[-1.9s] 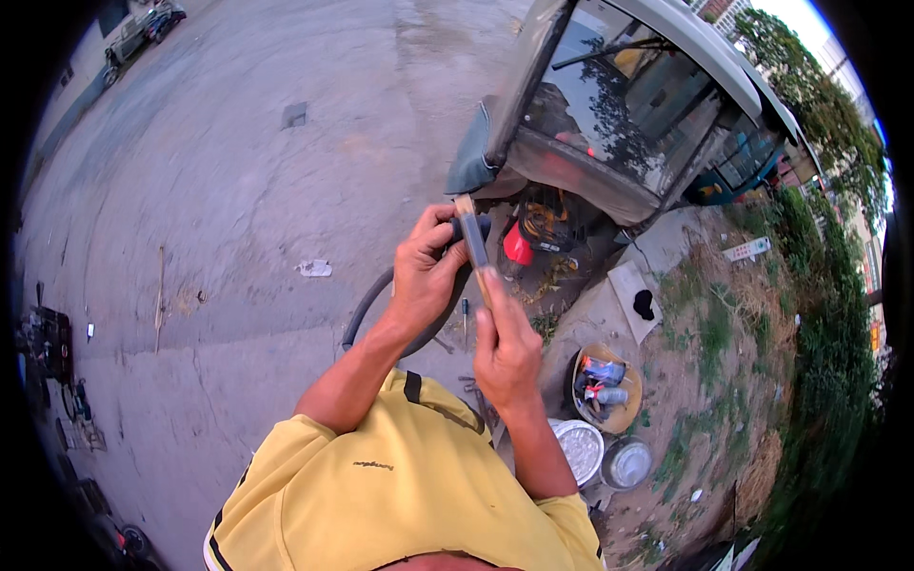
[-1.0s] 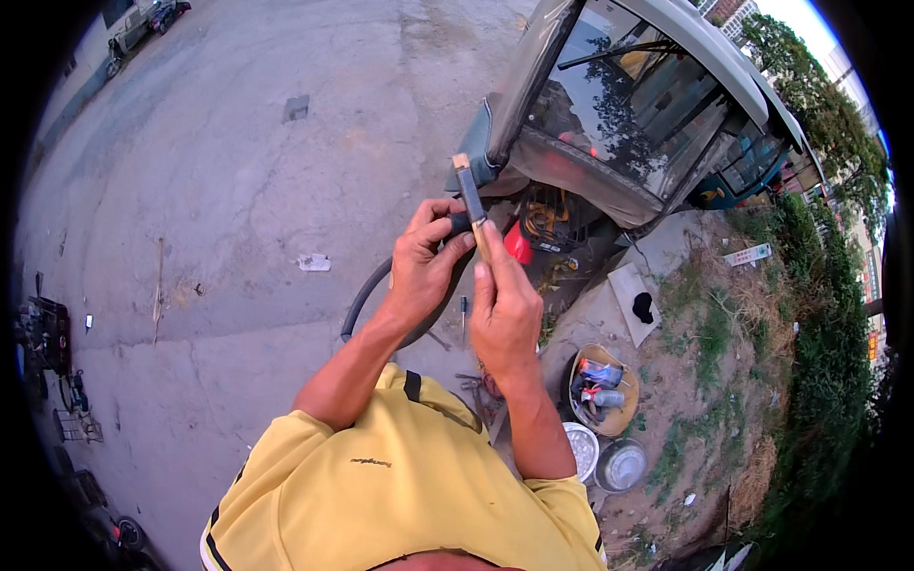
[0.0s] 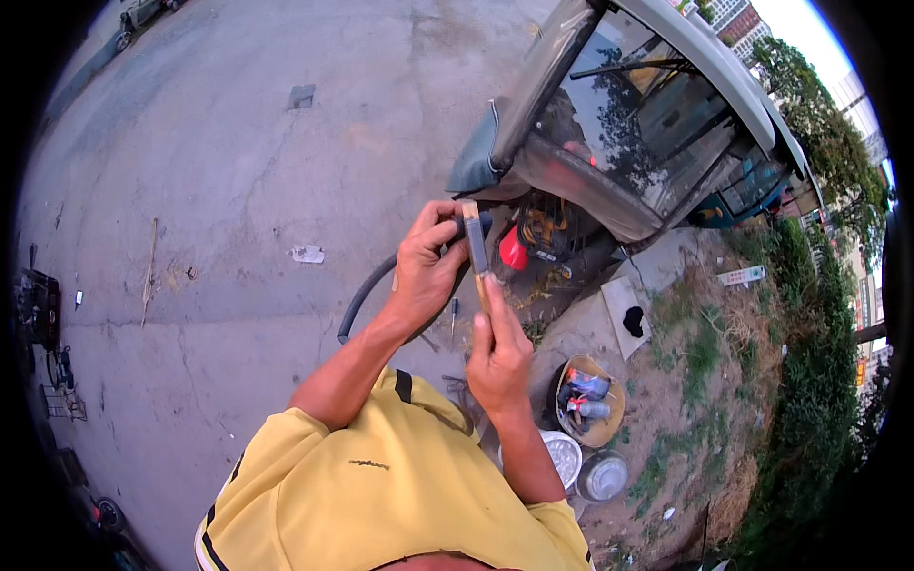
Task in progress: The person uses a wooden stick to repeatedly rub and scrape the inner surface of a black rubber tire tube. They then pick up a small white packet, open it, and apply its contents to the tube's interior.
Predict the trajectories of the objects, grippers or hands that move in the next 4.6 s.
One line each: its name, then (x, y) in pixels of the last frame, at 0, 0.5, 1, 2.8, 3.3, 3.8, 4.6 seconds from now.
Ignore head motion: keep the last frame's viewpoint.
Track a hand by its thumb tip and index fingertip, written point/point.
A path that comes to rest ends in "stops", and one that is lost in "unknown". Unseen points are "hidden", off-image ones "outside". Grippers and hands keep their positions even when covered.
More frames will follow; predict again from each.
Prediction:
black rubber inner tube: (458, 228) (452, 227) (459, 220) (457, 223) (466, 220) (457, 227) (480, 267)
wooden stick with metal rasp: (480, 261) (468, 232) (483, 215) (477, 213) (501, 238) (478, 252) (525, 237)
left hand: (473, 239)/(481, 224) (464, 239)/(472, 225) (462, 232)/(470, 223) (465, 239)/(472, 226) (466, 236)/(473, 225) (467, 243)/(475, 228) (470, 285)/(475, 269)
right hand: (482, 315)/(492, 274) (471, 285)/(484, 240) (477, 274)/(493, 229) (478, 278)/(492, 233) (490, 290)/(505, 248) (482, 300)/(494, 258) (510, 258)/(501, 273)

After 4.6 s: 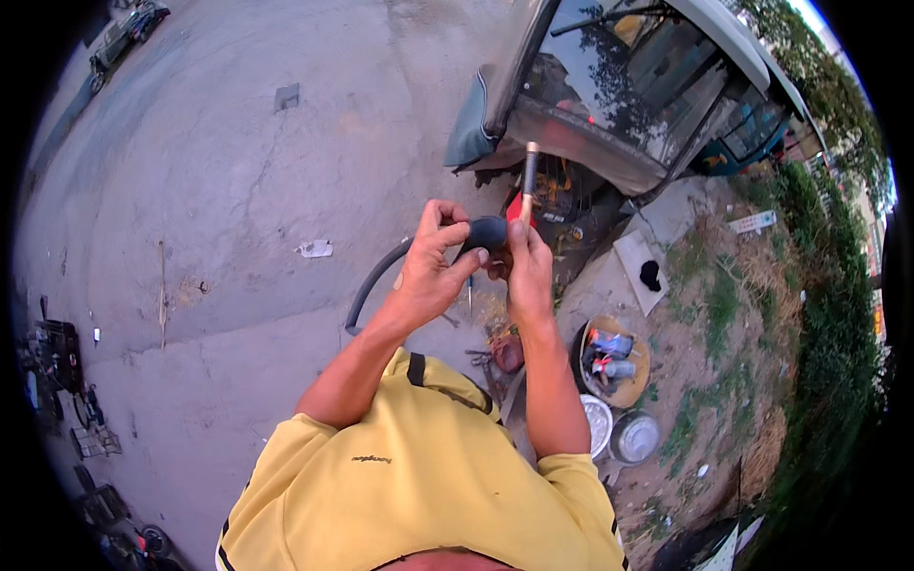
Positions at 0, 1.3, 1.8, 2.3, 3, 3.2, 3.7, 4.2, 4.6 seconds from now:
black rubber inner tube: (484, 233) (478, 227) (474, 221) (474, 221) (463, 216) (456, 215) (464, 217) (470, 206) (461, 202)
wooden stick with metal rasp: (527, 197) (519, 231) (496, 242) (490, 204) (477, 219) (476, 235) (479, 223) (502, 194) (477, 208)
left hand: (476, 253)/(480, 235) (486, 254)/(488, 233) (487, 243)/(487, 216) (484, 247)/(485, 221) (479, 238)/(482, 212) (473, 231)/(477, 206) (482, 236)/(485, 214) (478, 231)/(481, 214) (476, 225)/(480, 209)
right hand: (514, 220)/(507, 237) (516, 281)/(528, 248) (498, 287)/(508, 247) (493, 262)/(501, 217) (485, 276)/(492, 230) (483, 282)/(490, 239) (487, 277)/(492, 233) (501, 254)/(508, 211) (490, 264)/(495, 217)

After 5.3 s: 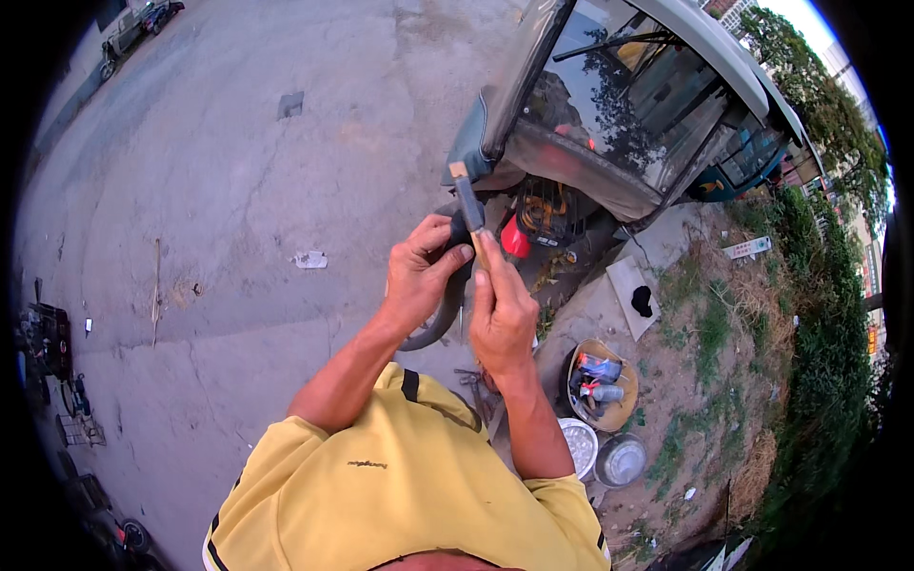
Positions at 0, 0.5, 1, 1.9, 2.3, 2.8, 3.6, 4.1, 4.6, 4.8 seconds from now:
black rubber inner tube: (458, 228) (464, 230) (455, 239) (480, 245) (508, 282) (521, 281) (497, 268) (533, 259) (502, 252) (518, 229)
wooden stick with metal rasp: (474, 224) (496, 252) (469, 242) (539, 230) (567, 220) (555, 194) (511, 186) (592, 208) (574, 253) (572, 220)
left hand: (467, 250)/(473, 234) (471, 255)/(475, 243) (468, 261)/(472, 246) (470, 280)/(472, 242) (476, 297)/(497, 257) (488, 308)/(489, 300) (479, 294)/(479, 285) (482, 275)/(507, 294) (500, 232)/(498, 235) (526, 244)/(512, 245)
right hand: (484, 280)/(490, 238) (497, 298)/(507, 259) (477, 296)/(482, 254) (497, 270)/(508, 265) (536, 279)/(547, 268) (547, 249)/(554, 242) (519, 241)/(521, 230) (552, 254)/(562, 249) (535, 290)/(550, 291) (529, 259)/(551, 268)

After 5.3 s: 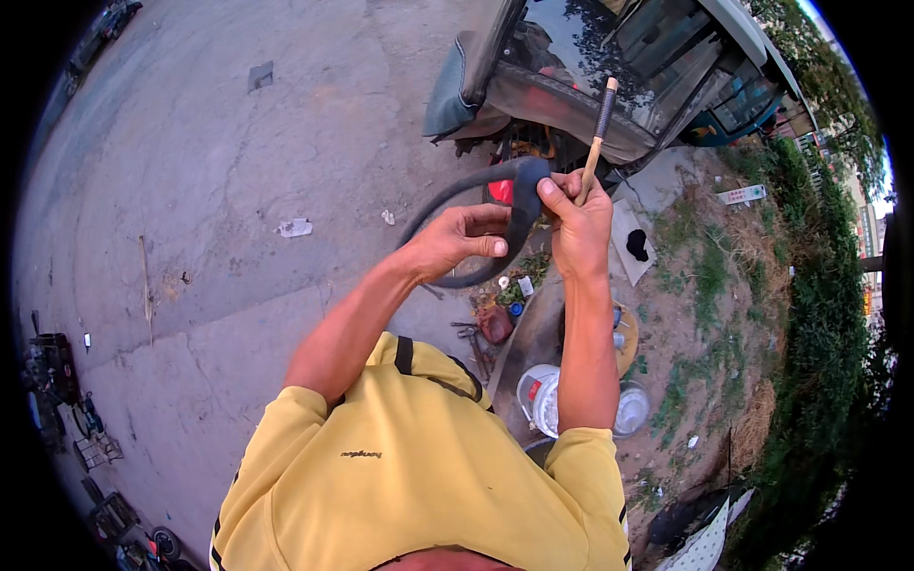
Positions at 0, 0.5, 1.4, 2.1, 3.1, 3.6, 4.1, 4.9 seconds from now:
black rubber inner tube: (526, 200) (532, 211) (462, 200) (462, 198) (457, 186) (460, 202) (475, 226) (461, 210)
wooden stick with metal rasp: (597, 141) (612, 154) (531, 179) (485, 224) (501, 171) (502, 191) (532, 178) (485, 236)
left hand: (509, 252)/(520, 220) (518, 256)/(518, 236) (465, 220)/(470, 201) (472, 214)/(472, 199) (463, 206)/(465, 192) (468, 225)/(470, 216) (474, 260)/(476, 249) (471, 225)/(477, 206)
right hand: (543, 181)/(570, 186) (557, 188)/(584, 195) (510, 225)/(516, 212) (480, 271)/(493, 226) (496, 242)/(504, 197) (504, 239)/(515, 201) (493, 204)/(509, 211) (488, 290)/(501, 247)

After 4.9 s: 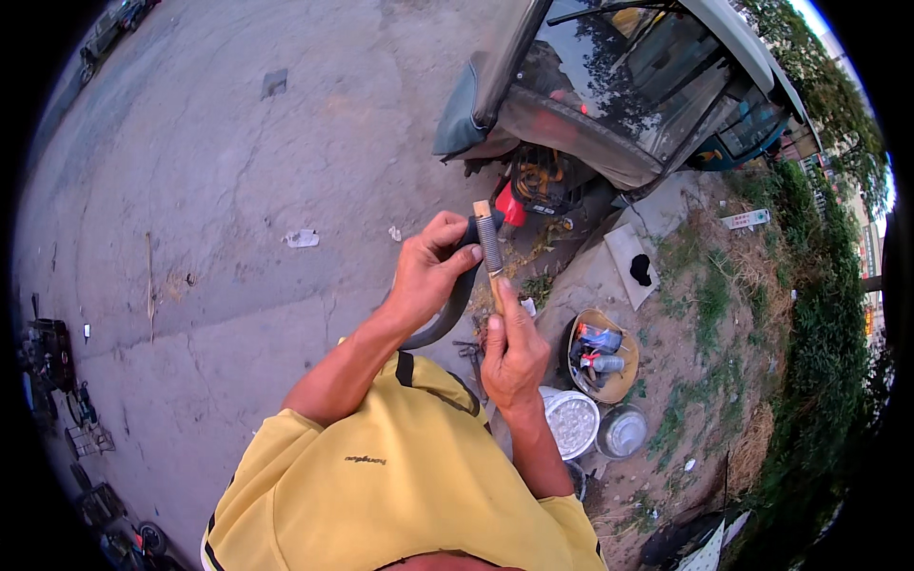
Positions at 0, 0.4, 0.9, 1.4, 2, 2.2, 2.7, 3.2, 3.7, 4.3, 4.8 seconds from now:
black rubber inner tube: (470, 236) (470, 228) (469, 225) (478, 219) (468, 229) (465, 225) (463, 235) (461, 241) (467, 230) (459, 233) (453, 226)
wooden stick with metal rasp: (493, 263) (489, 253) (483, 229) (513, 197) (483, 242) (481, 205) (479, 247) (473, 253) (479, 214) (469, 241) (464, 223)
left hand: (480, 251)/(485, 233) (482, 241)/(482, 222) (479, 242)/(484, 215) (481, 243)/(482, 217) (475, 250)/(478, 222) (470, 249)/(472, 221) (469, 255)/(473, 227) (467, 256)/(471, 224) (467, 255)/(471, 224) (467, 253)/(471, 224) (464, 245)/(466, 217)
right hand: (493, 315)/(508, 274) (489, 304)/(499, 262) (487, 288)/(495, 244) (509, 265)/(522, 222) (486, 296)/(493, 254) (496, 267)/(506, 221) (488, 299)/(494, 255) (484, 312)/(492, 269) (489, 272)/(498, 226) (476, 296)/(481, 254) (473, 287)/(478, 240)

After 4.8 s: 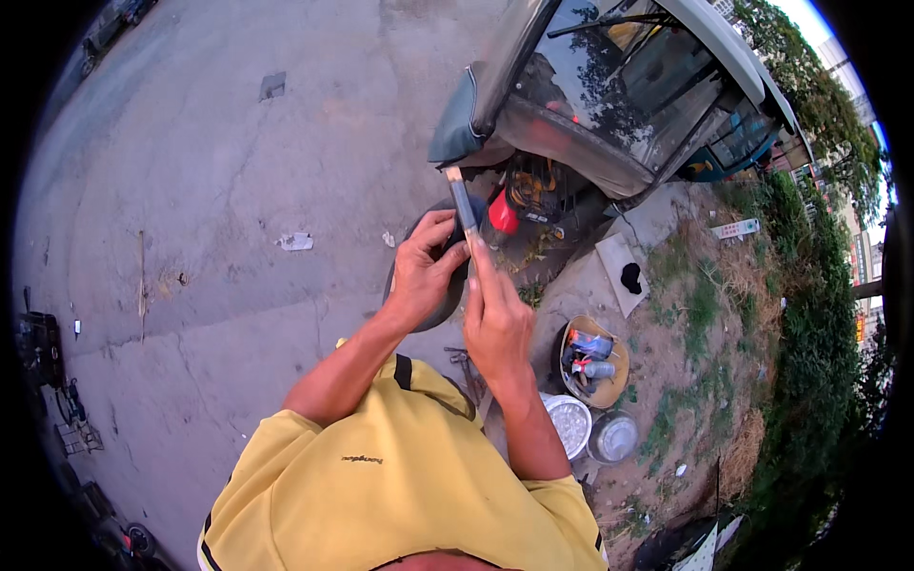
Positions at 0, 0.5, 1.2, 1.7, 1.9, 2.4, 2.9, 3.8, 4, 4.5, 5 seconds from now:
wooden stick with metal rasp: (468, 226) (480, 248) (508, 230) (482, 238) (514, 222) (480, 249) (473, 225) (489, 213) (476, 242) (480, 214) (497, 219)
right hand: (475, 288)/(483, 242) (487, 306)/(491, 266) (499, 292)/(510, 252) (483, 299)/(492, 259) (498, 281)/(514, 240) (481, 301)/(491, 262) (482, 283)/(489, 241) (498, 267)/(503, 229) (482, 296)/(490, 257) (484, 270)/(496, 231) (497, 276)/(510, 237)

